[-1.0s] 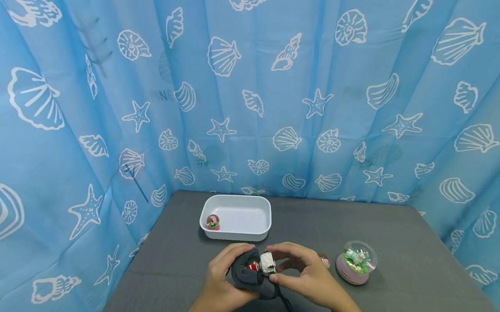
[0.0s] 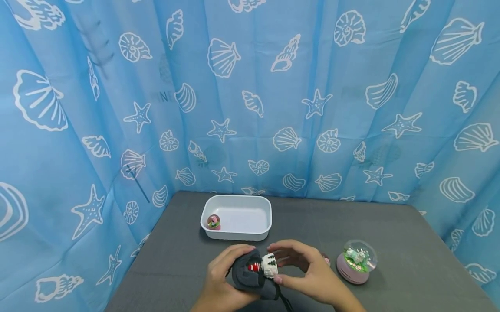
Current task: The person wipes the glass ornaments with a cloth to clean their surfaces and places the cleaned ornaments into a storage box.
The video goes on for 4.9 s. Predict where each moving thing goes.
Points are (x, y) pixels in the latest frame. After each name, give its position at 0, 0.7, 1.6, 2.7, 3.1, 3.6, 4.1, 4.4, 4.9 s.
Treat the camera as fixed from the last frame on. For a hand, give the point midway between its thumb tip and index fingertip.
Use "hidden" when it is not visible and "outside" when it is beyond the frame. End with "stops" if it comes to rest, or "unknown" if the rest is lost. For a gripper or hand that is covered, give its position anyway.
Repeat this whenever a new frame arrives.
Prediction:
small Santa snow globe with white base: (262, 267) (263, 266) (263, 264) (283, 258) (280, 260) (278, 262) (275, 263) (276, 262) (274, 269)

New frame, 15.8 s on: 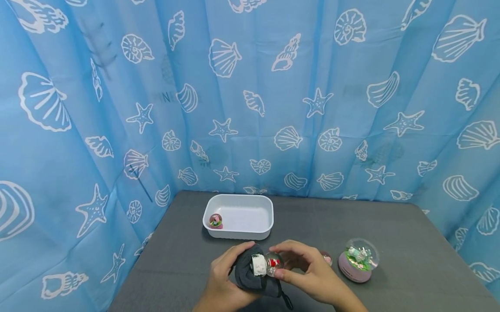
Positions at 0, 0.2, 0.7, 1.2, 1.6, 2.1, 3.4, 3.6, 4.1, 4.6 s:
dark gray cleaning cloth: (249, 274) (249, 273) (249, 274) (250, 273) (249, 273) (247, 272) (238, 271) (236, 272) (233, 273) (229, 273)
small Santa snow globe with white base: (267, 264) (267, 264) (268, 265) (268, 265) (267, 265) (267, 263) (270, 249) (267, 246) (260, 237) (253, 229)
left hand: (266, 263) (266, 262) (266, 265) (267, 264) (265, 262) (263, 262) (250, 263) (248, 263) (246, 264) (242, 262)
right hand: (279, 261) (280, 262) (279, 261) (279, 261) (280, 262) (279, 263) (282, 249) (277, 244) (268, 235) (259, 225)

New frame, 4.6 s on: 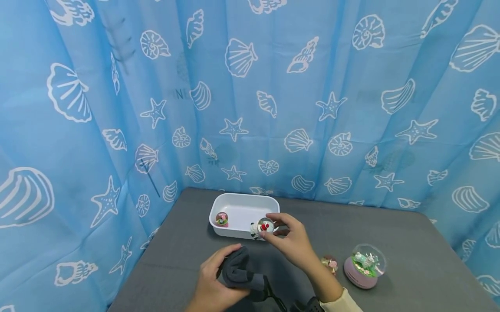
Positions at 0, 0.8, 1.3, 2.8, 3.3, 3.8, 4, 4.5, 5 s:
dark gray cleaning cloth: (238, 271) (235, 271) (234, 269) (229, 270) stops
small Santa snow globe with white base: (263, 229) (247, 218) (242, 213) (239, 218) stops
left hand: (251, 261) (248, 262) (246, 259) (241, 261) stops
right hand: (268, 225) (252, 215) (245, 209) (240, 215) stops

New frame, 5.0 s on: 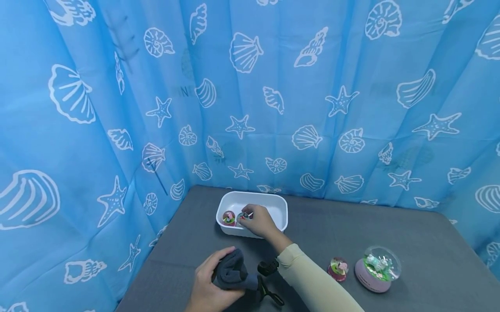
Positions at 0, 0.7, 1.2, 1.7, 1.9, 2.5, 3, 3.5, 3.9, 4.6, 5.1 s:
dark gray cleaning cloth: (232, 272) (234, 274) (238, 274) (237, 275) (239, 275) (244, 276) stops
left hand: (246, 264) (248, 265) (252, 266) (252, 266) (253, 268) (258, 268) stops
right hand: (245, 216) (247, 215) (257, 215) (278, 220) (288, 224) (314, 241) (331, 254) (340, 262) (343, 266) stops

